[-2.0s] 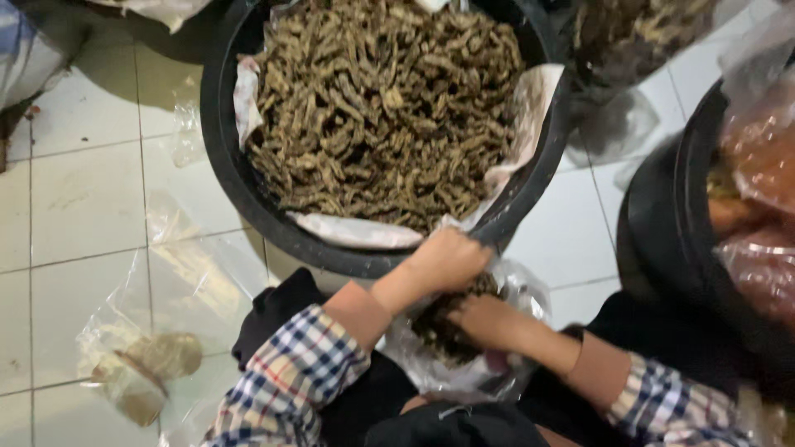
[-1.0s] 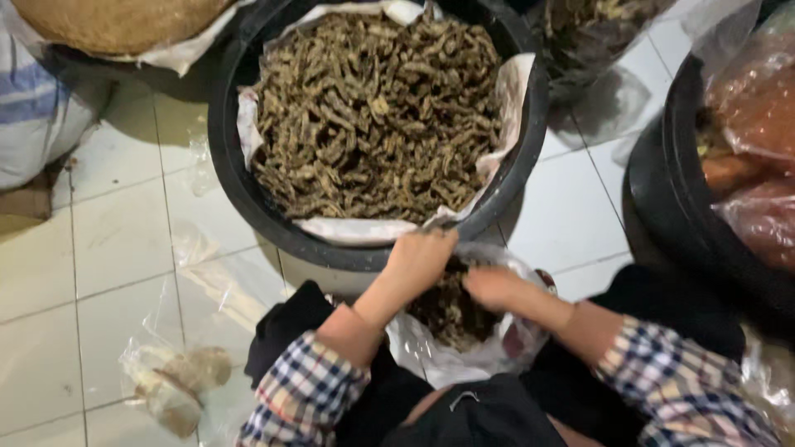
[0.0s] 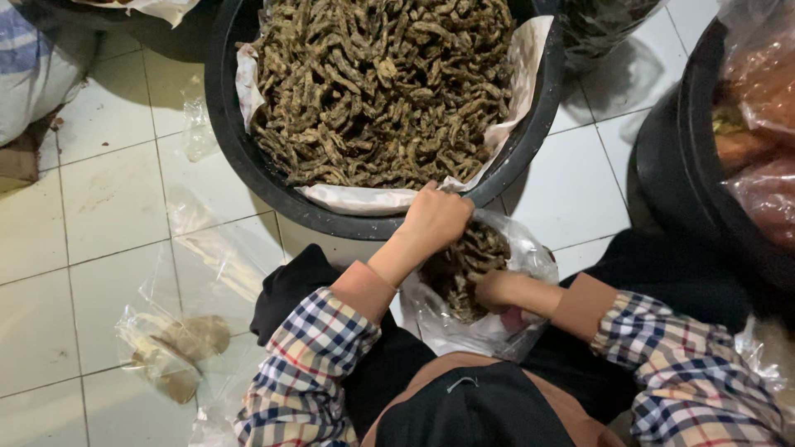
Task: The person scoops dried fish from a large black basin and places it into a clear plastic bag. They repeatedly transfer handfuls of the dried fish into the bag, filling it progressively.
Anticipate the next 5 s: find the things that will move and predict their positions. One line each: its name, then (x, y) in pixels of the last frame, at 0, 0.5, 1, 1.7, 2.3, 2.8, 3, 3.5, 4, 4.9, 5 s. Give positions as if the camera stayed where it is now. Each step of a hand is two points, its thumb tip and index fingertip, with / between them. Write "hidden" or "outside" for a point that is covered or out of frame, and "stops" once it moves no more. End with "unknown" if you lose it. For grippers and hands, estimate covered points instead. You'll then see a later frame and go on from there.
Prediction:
handful of dried fish: hidden hidden hidden hidden hidden hidden (488, 109) (487, 76) (471, 270) hidden hidden
left hand: (461, 211)/(456, 213) (451, 209)/(444, 214) (479, 222)/(475, 213) (479, 228)/(474, 229) (479, 231)/(475, 231) (481, 229)/(474, 230) (483, 221)/(475, 222) (483, 218)/(473, 219) (472, 223)/(466, 225) stops
right hand: (498, 310)/(496, 307) (497, 295)/(495, 279) (495, 85)/(491, 83) (471, 96)/(500, 67) (465, 116)/(498, 70) (474, 118)/(489, 83) (480, 107)/(492, 79) (504, 81)/(501, 66) (499, 326)/(475, 288) (464, 136)/(468, 93) (461, 139)/(466, 94)

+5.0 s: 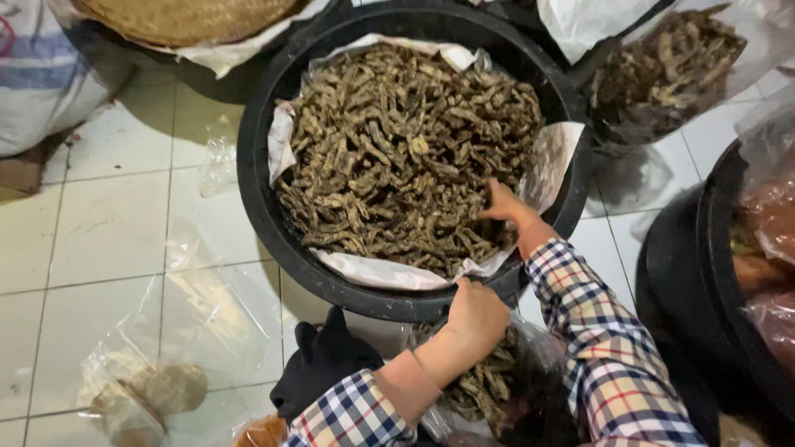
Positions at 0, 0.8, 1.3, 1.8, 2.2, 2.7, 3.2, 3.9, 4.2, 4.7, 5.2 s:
handful of dried fish: hidden hidden (476, 209) (498, 174) (538, 377) (496, 392) hidden hidden hidden hidden hidden
left hand: (491, 315)/(484, 309) (488, 320)/(481, 314) (492, 322)/(480, 314) (490, 299)/(485, 297) (487, 297)/(482, 298) (499, 320)/(486, 316) (496, 317)/(483, 313) (505, 333)/(488, 326) stops
right hand: (476, 217)/(484, 175) (473, 223)/(466, 191) (471, 219)/(466, 198) (494, 182)/(498, 156) (566, 399)/(532, 366) (510, 420)/(487, 391) (492, 203)/(493, 194) (487, 212)/(508, 203) (495, 230)/(496, 226) (493, 185)/(514, 166) (478, 230)/(495, 179)

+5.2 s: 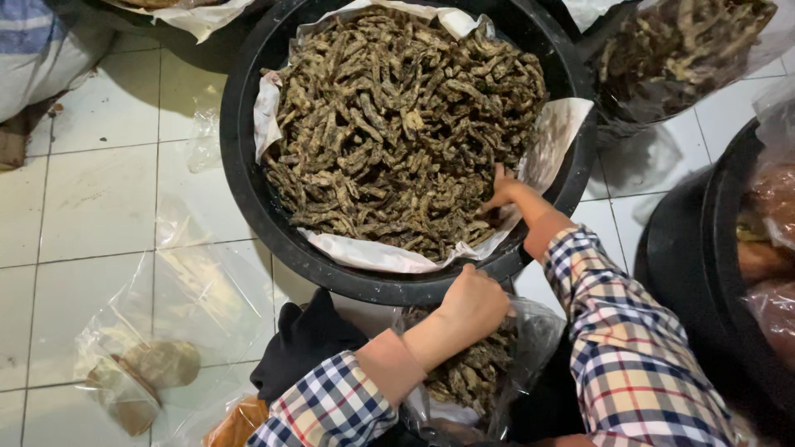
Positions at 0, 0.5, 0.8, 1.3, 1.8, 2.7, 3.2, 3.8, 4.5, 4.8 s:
handful of dried fish: hidden hidden hidden (480, 178) (504, 139) (487, 359) hidden hidden hidden hidden
left hand: (502, 314)/(483, 308) (500, 309)/(484, 305) (501, 309)/(482, 303) (501, 309)/(480, 299) (490, 315)/(469, 288) (462, 294)/(456, 293) (472, 315)/(466, 315) (475, 307)/(474, 298) (467, 304)/(463, 291) (468, 311)/(461, 300)
right hand: (480, 213)/(500, 161) (474, 212)/(497, 166) (475, 210)/(498, 168) (479, 197)/(493, 157) (502, 139)/(516, 94) (513, 404)/(500, 347) (515, 270)/(503, 247) (443, 232)/(451, 180) (439, 219)/(451, 181) (450, 209)/(455, 186)

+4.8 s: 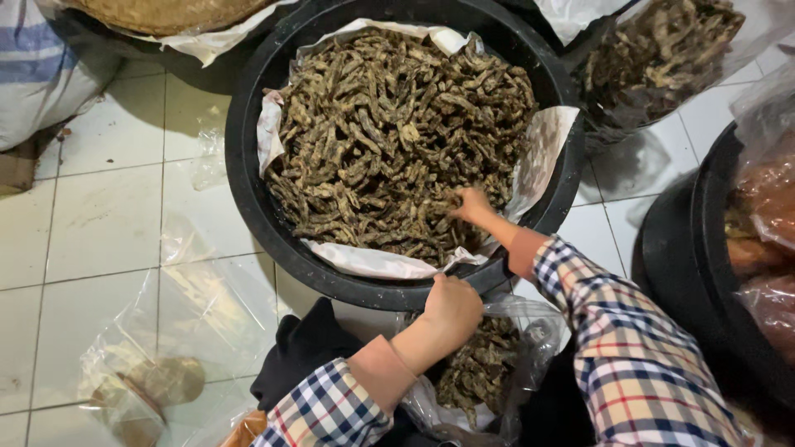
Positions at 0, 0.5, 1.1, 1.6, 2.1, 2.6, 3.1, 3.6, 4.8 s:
clear plastic bag of dried fish: (481, 365) (482, 361) (476, 358) (479, 360) (486, 363) (490, 371) (493, 369) (493, 365) (487, 400)
handful of dried fish: (452, 205) (491, 155) (513, 362) (476, 346) hidden hidden hidden hidden hidden
left hand: (468, 316)/(461, 305) (474, 310)/(458, 289) (474, 299)/(458, 289) (467, 298)/(457, 299) (469, 306)/(461, 307) (472, 305)/(465, 303) (475, 307)/(466, 306) (473, 307)/(467, 306) (475, 391)/(464, 384)
right hand: (448, 216)/(451, 193) (485, 153)/(491, 130) (533, 409)/(507, 383) (497, 395)/(461, 382) (509, 367)/(503, 353) (497, 354)/(474, 328) (499, 401)/(469, 392) (499, 319)/(499, 314) (504, 373)/(501, 369)

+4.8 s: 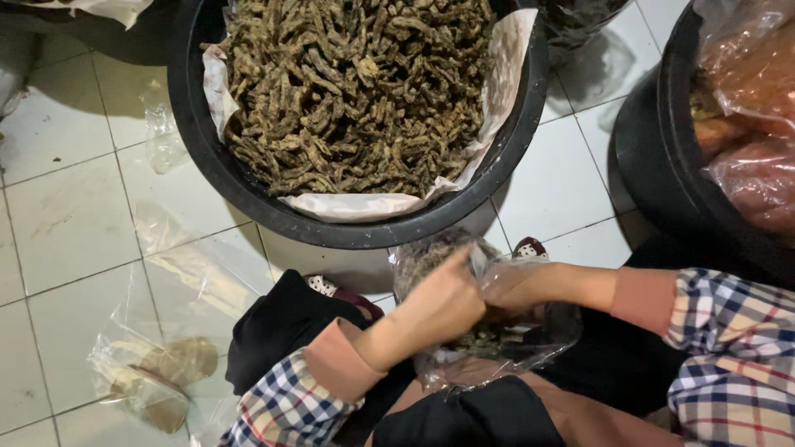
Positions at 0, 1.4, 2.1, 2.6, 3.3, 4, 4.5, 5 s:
clear plastic bag of dried fish: (482, 313) (473, 282) (452, 279) (447, 285) (455, 287) (458, 284) (466, 279) (476, 288)
handful of dried fish: hidden hidden hidden hidden hidden hidden (393, 168) (457, 102)
left hand: (466, 301)/(455, 299) (433, 236)/(426, 242) (453, 255)/(446, 258) (458, 256)/(454, 252) (457, 254)/(451, 251) (455, 251)/(449, 248) (454, 245)/(447, 240) (438, 224)/(432, 224)
right hand: (497, 289)/(494, 287) (514, 315)/(517, 304) (396, 172)/(387, 155) (396, 195)/(368, 161) (368, 187)/(371, 178) (377, 195)/(359, 171) (392, 181)/(377, 162) (489, 119)/(479, 70)

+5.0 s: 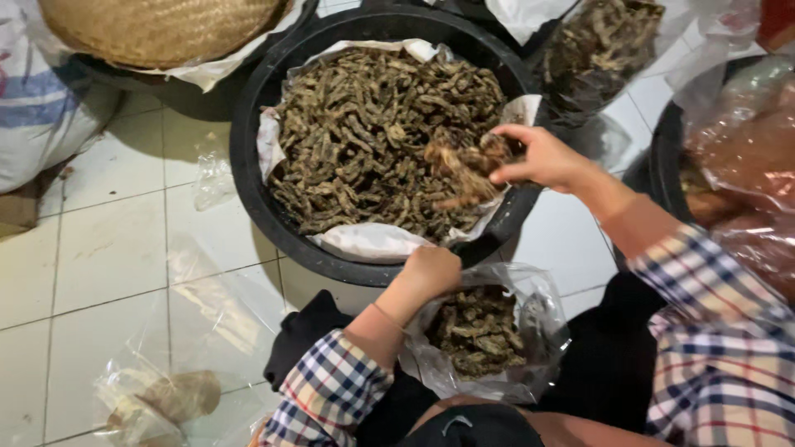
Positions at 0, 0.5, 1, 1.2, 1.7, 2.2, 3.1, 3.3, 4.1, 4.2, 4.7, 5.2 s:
clear plastic bag of dried fish: (484, 333) (474, 329) (478, 325) (477, 326) (483, 325) (475, 315) (477, 323) (476, 324) (476, 329) (477, 331) (476, 329) (488, 328)
handful of dried fish: (470, 164) (479, 313) (464, 316) hidden hidden hidden hidden hidden hidden hidden hidden hidden
handful of dried fish: hidden hidden hidden hidden hidden hidden hidden hidden (419, 212) (429, 202) (520, 210) (472, 308)
left hand: (450, 269)/(444, 270) (449, 276)/(433, 277) (453, 274)/(435, 279) (451, 279)/(434, 282) (453, 290)/(447, 292) (450, 291)/(445, 293) (454, 294)/(450, 294) (454, 296)/(449, 296) (453, 291)/(449, 294) (452, 289)/(450, 292) (451, 270)/(445, 271) (451, 271)/(437, 270)
right hand: (497, 179)/(488, 140) (523, 339)/(488, 328) (503, 333)/(477, 328) (528, 338)/(522, 334) (449, 203)/(442, 201) (425, 212)/(433, 184) (414, 227)/(408, 192) (413, 221)/(408, 196) (430, 221)/(412, 199) (433, 214)/(424, 188) (516, 228)/(507, 195) (488, 324)/(462, 315)

